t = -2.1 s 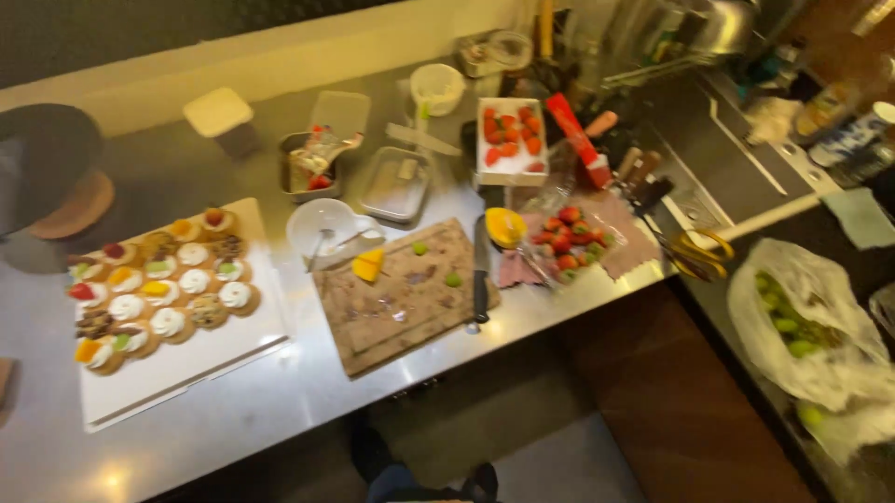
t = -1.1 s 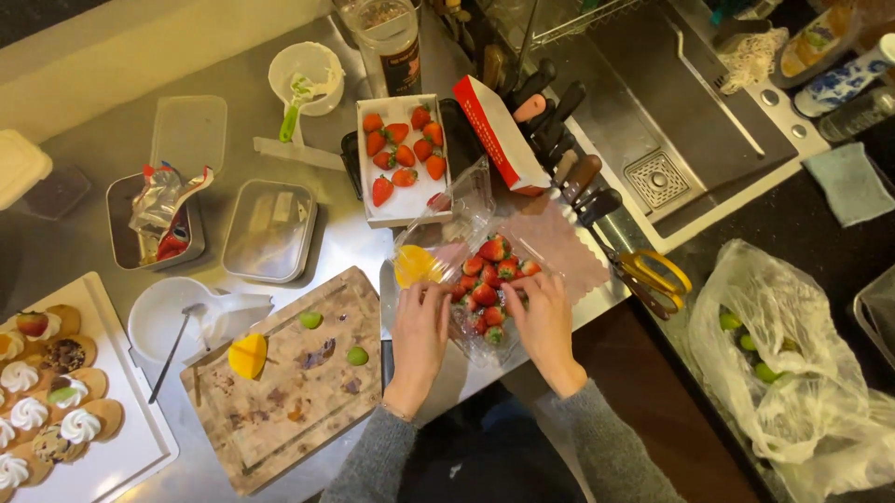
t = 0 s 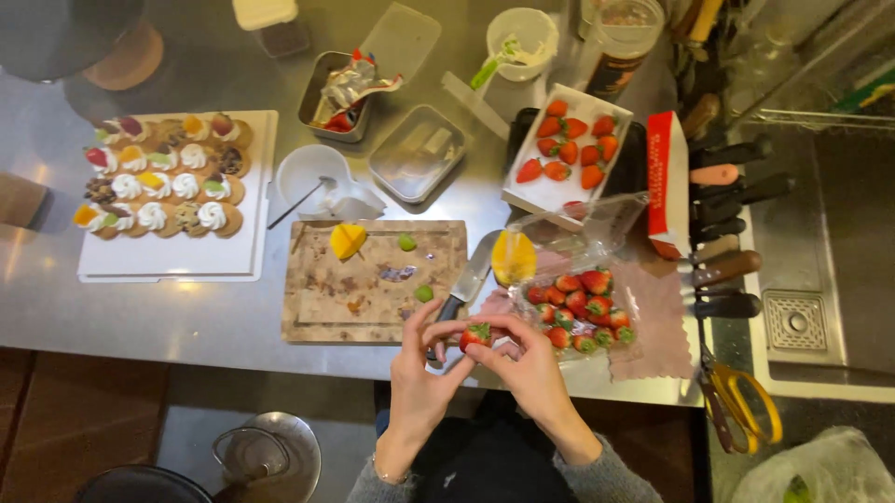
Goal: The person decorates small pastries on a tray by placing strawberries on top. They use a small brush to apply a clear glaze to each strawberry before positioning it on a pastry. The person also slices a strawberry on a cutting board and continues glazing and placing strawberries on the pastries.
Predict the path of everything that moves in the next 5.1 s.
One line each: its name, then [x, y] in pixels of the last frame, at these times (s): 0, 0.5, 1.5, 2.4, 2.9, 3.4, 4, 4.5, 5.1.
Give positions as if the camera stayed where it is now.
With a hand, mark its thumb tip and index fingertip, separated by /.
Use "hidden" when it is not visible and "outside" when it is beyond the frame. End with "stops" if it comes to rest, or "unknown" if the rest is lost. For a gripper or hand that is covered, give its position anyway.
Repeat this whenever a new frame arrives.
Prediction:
strawberry (main piece): [475, 337] [349, 298] [358, 303] [361, 302] [356, 288] [357, 280] [361, 280] [362, 286] [306, 270]
black-handled kitchen knife: [461, 291] [459, 284] [377, 342] [377, 332] [382, 350] [369, 337] [364, 336] [371, 337] [423, 270]
small strawberry slice: hidden hidden hidden hidden hidden hidden hidden [370, 306] [432, 243]
left hand: [475, 350]/[439, 298] [355, 307]/[349, 294] [364, 313]/[360, 293] [362, 312]/[362, 293] [360, 303]/[358, 279] [353, 292]/[353, 276] [355, 294]/[355, 278] [360, 293]/[359, 280] [293, 281]/[302, 259]
right hand: [468, 348]/[470, 322] [416, 320]/[457, 298] [370, 379]/[378, 392] [372, 364]/[382, 378] [384, 392]/[387, 408] [369, 382]/[377, 396] [365, 372]/[375, 387] [379, 376]/[385, 392] [438, 306]/[452, 293]

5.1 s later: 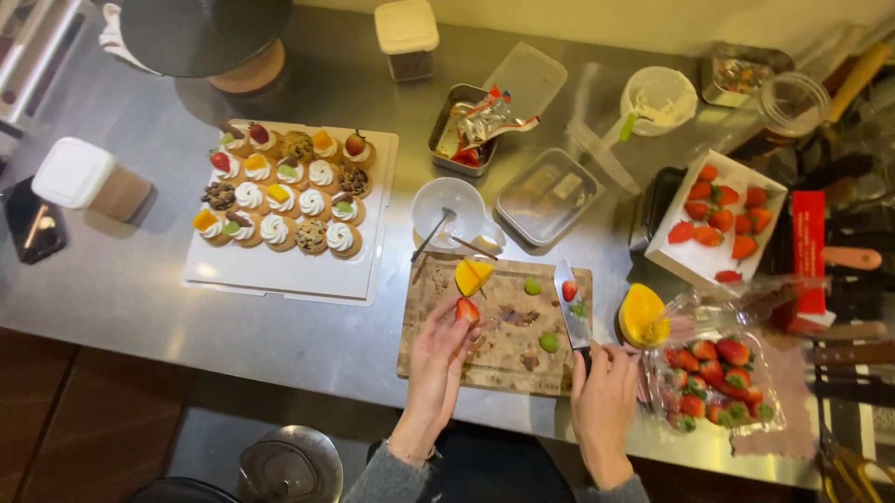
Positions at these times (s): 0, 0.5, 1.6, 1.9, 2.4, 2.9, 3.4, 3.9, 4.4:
strawberry (main piece): [467, 310] [368, 295] [388, 218] [346, 223] [253, 231] [235, 227] [225, 227] [201, 237] [206, 223]
black-handled kitchen knife: [575, 321] [567, 340] stops
thin wooden glazing brush: [473, 247] [477, 217] [464, 197] [388, 198] [261, 219] [202, 202] [218, 167] [206, 145] [235, 143]
left hand: [463, 322]/[458, 298] [360, 301]/[372, 290] [378, 218]/[383, 214] [335, 233]/[342, 215] [241, 241]/[254, 220] [223, 237]/[235, 215] [215, 241]/[228, 218] [205, 253]/[187, 215] [199, 235]/[203, 212]
right hand: [574, 356]/[589, 344] [484, 216]/[479, 216] [480, 195]/[469, 204] [426, 184]/[412, 204] [296, 217]/[299, 226] [226, 200]/[245, 209] [247, 147]/[256, 165] [231, 116]/[243, 140] [267, 123]/[271, 142]

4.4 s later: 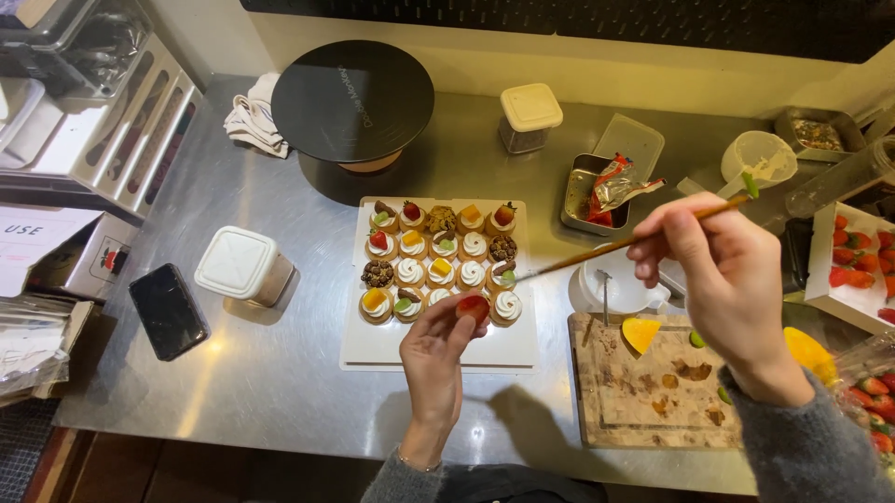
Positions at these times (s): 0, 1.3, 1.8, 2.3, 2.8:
thin wooden glazing brush: [629, 240] [570, 330] [553, 353] [567, 346] [567, 344]
right hand: [664, 220]/[638, 235] [602, 345]/[576, 338] [576, 383]/[556, 367] [592, 359]/[569, 356] [594, 356]/[571, 355]

